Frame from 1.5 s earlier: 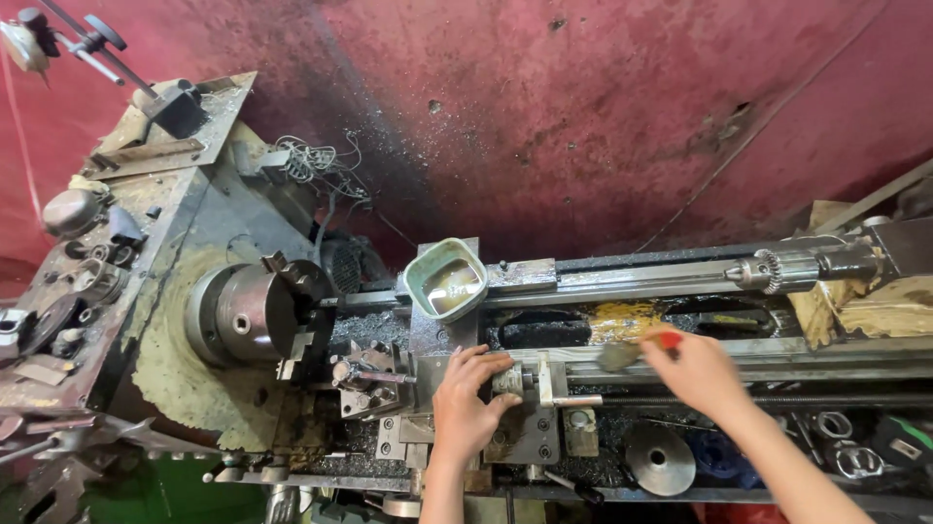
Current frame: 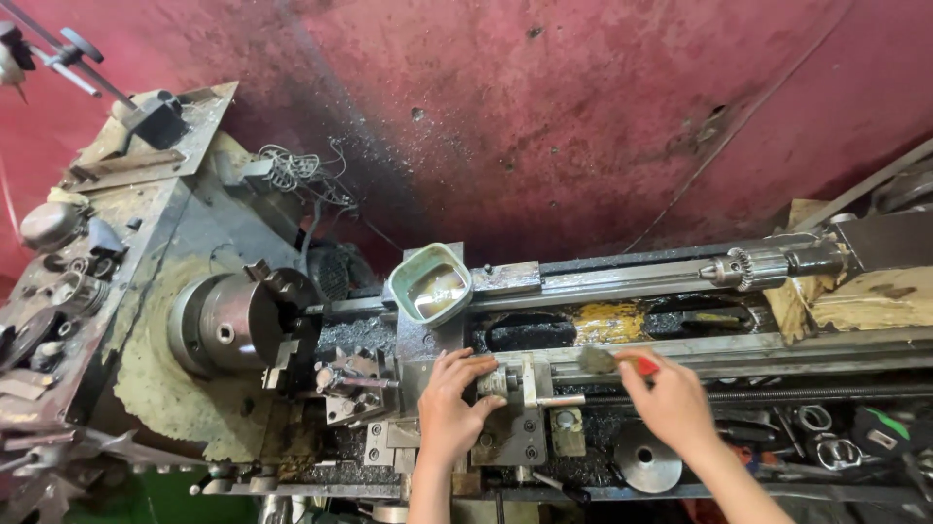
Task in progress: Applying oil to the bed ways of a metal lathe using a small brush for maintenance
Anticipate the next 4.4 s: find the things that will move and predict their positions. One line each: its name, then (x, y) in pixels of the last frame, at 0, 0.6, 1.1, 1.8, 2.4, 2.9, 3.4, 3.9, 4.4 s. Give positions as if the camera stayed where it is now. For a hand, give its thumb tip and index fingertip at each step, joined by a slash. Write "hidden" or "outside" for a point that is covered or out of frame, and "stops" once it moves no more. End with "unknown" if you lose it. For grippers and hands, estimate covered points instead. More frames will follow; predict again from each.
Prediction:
small red-handled brush: (617, 361) (815, 335) (671, 362) (646, 363) (670, 357) (556, 339) (510, 333) (510, 331) (634, 345)
right hand: (627, 366)/(618, 358) (817, 346)/(813, 337) (676, 364)/(674, 358) (639, 365)/(642, 358) (662, 355)/(663, 354) (551, 336)/(553, 349) (507, 328)/(506, 340) (512, 326)/(504, 333) (639, 342)/(631, 339)

